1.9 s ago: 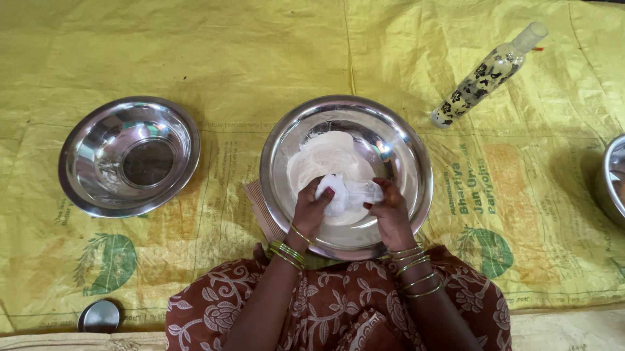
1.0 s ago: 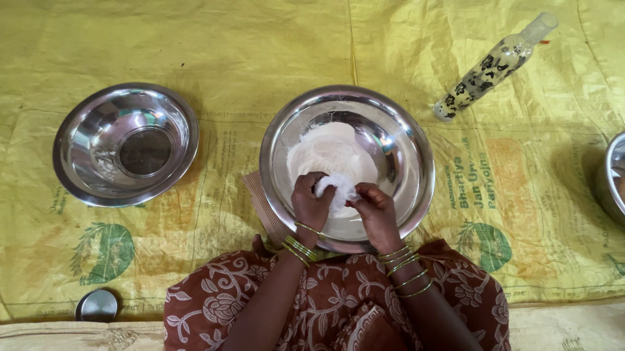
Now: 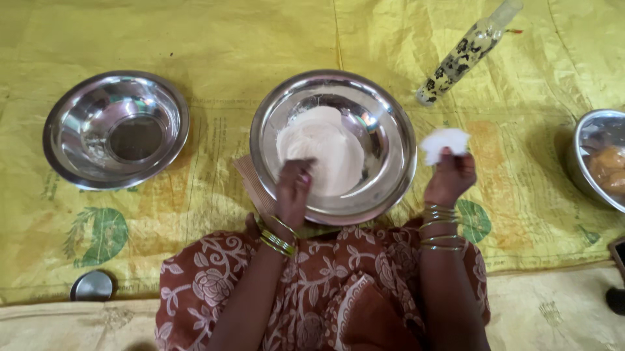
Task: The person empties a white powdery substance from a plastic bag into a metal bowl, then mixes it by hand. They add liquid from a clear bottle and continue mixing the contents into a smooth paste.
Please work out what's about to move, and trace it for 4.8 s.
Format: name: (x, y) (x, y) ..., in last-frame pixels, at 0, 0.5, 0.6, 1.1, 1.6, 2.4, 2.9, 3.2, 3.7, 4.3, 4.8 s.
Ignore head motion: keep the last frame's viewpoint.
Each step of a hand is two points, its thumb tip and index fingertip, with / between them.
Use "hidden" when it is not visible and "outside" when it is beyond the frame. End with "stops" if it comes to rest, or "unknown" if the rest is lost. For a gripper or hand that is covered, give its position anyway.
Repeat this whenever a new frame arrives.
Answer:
large steel bowl of white flour: (333, 147) (333, 147) (333, 147) (333, 147) (333, 147) (333, 147) (287, 140) (303, 143) (311, 143) (303, 152) (303, 152)
small white plastic bag: (444, 144) (432, 179) (432, 182) hidden hidden (350, 209) (357, 206) hidden hidden hidden hidden
ridged wooden board: (254, 185) (254, 185) (254, 185) (254, 185) (248, 177) (204, 185) (209, 195) stops
left hand: (305, 174)/(313, 164) (237, 189)/(250, 189) (235, 188)/(254, 203) (227, 191)/(240, 189) (263, 189)/(246, 201) (203, 190)/(187, 197) (228, 162)/(213, 158) (251, 179)/(227, 171) (261, 172)/(237, 156) (258, 161)/(210, 152) (294, 143)/(296, 119)
right hand: (446, 153)/(452, 150) (435, 179)/(441, 180) (428, 183)/(433, 184) (401, 179)/(398, 181) (396, 175)/(388, 174) (349, 198)/(348, 194) (363, 185)/(368, 179) (397, 160)/(391, 162) (369, 178)/(372, 178) (352, 155)/(392, 132) (313, 143)/(310, 129)

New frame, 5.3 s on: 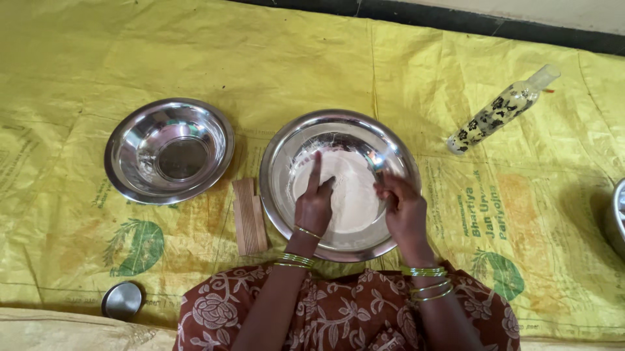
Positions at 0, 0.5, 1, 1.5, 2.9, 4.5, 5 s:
left hand: (330, 189)/(332, 182) (337, 188)/(332, 175) (324, 176)/(319, 162) (454, 186)/(448, 179) (398, 156)/(405, 151) (445, 267)/(442, 231) (453, 303)/(441, 271)
right hand: (384, 186)/(378, 175) (365, 202)/(381, 178) (305, 241)/(294, 235) (344, 274)/(320, 241) (330, 292)/(320, 264) (532, 240)/(514, 258) (471, 218)/(461, 211)

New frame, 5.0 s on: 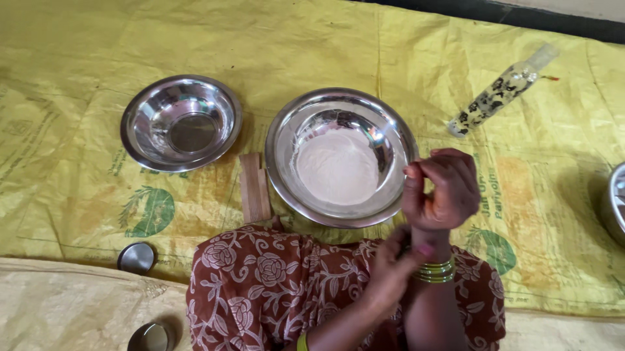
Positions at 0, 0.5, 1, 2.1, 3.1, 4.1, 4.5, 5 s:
left hand: (431, 253)/(424, 230) (406, 272)/(403, 239) (403, 262)/(399, 239) (387, 250)/(387, 238) (391, 273)/(400, 274) (400, 281)/(400, 272) (401, 251)/(403, 247) (423, 268)/(415, 254)
right hand: (442, 163)/(436, 160) (461, 126)/(456, 135) (356, 138)/(357, 140) (402, 112)/(396, 123) (451, 144)/(442, 149) (457, 149)/(447, 160) (490, 143)/(477, 150) (399, 138)/(399, 144)

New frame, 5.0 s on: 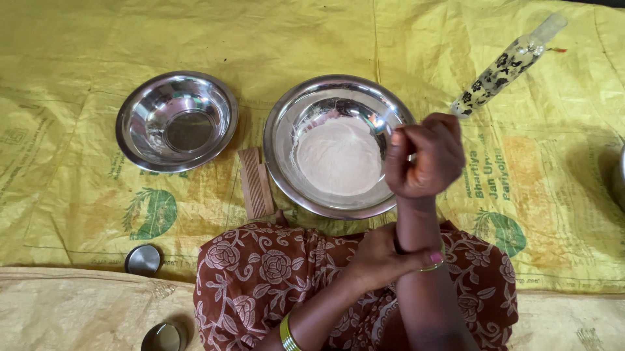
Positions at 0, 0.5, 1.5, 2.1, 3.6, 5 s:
left hand: (434, 257)/(425, 242) (395, 247)/(402, 237) (375, 209)/(392, 211) (393, 255)/(402, 241) (380, 257)/(381, 229) (391, 242)/(395, 236)
right hand: (403, 126)/(403, 132) (414, 103)/(402, 113) (428, 108)/(435, 119) (448, 102)/(441, 109) (373, 105)/(362, 114) (424, 114)/(416, 122)

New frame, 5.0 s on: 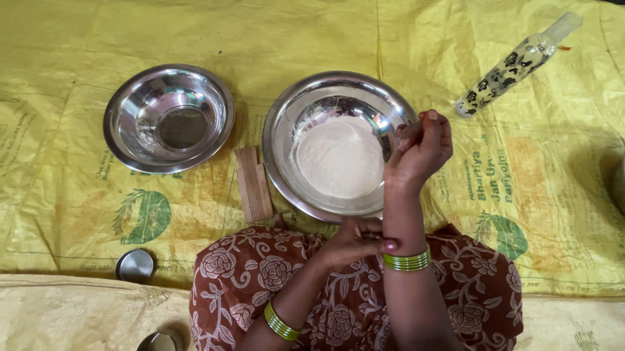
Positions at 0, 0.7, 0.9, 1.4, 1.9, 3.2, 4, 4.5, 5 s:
left hand: (393, 246)/(396, 238) (392, 239)/(390, 226) (389, 238)/(392, 227) (383, 250)/(386, 233) (377, 263)/(385, 232) (378, 256)/(372, 221) (374, 256)/(380, 234) (382, 242)/(387, 233) (384, 238)/(390, 241)
right hand: (429, 115)/(421, 124) (366, 128)/(367, 135) (365, 128)/(366, 134) (360, 127)/(359, 133) (374, 121)/(369, 127) (295, 161)/(301, 165) (347, 124)/(341, 133) (387, 129)/(384, 137) (391, 129)/(388, 138)

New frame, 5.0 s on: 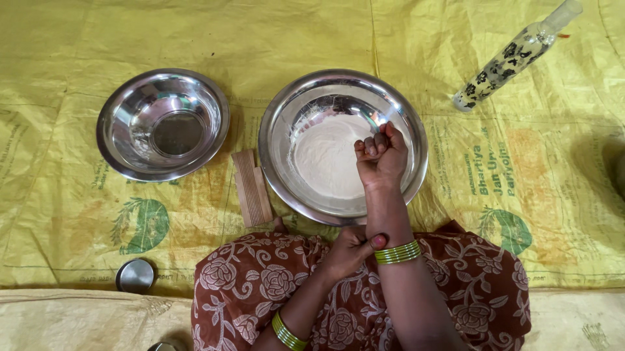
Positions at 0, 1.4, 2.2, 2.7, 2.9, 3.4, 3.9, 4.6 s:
left hand: (387, 238)/(393, 239) (265, 181)/(243, 158) (262, 171)/(238, 143) (263, 171)/(243, 144) stops
right hand: (390, 124)/(387, 133) (347, 161)/(338, 150) (313, 175)/(317, 173) (361, 164)/(361, 165) (342, 184)/(343, 165) (349, 155)/(350, 146) (311, 164)/(310, 163) (344, 181)/(341, 168)

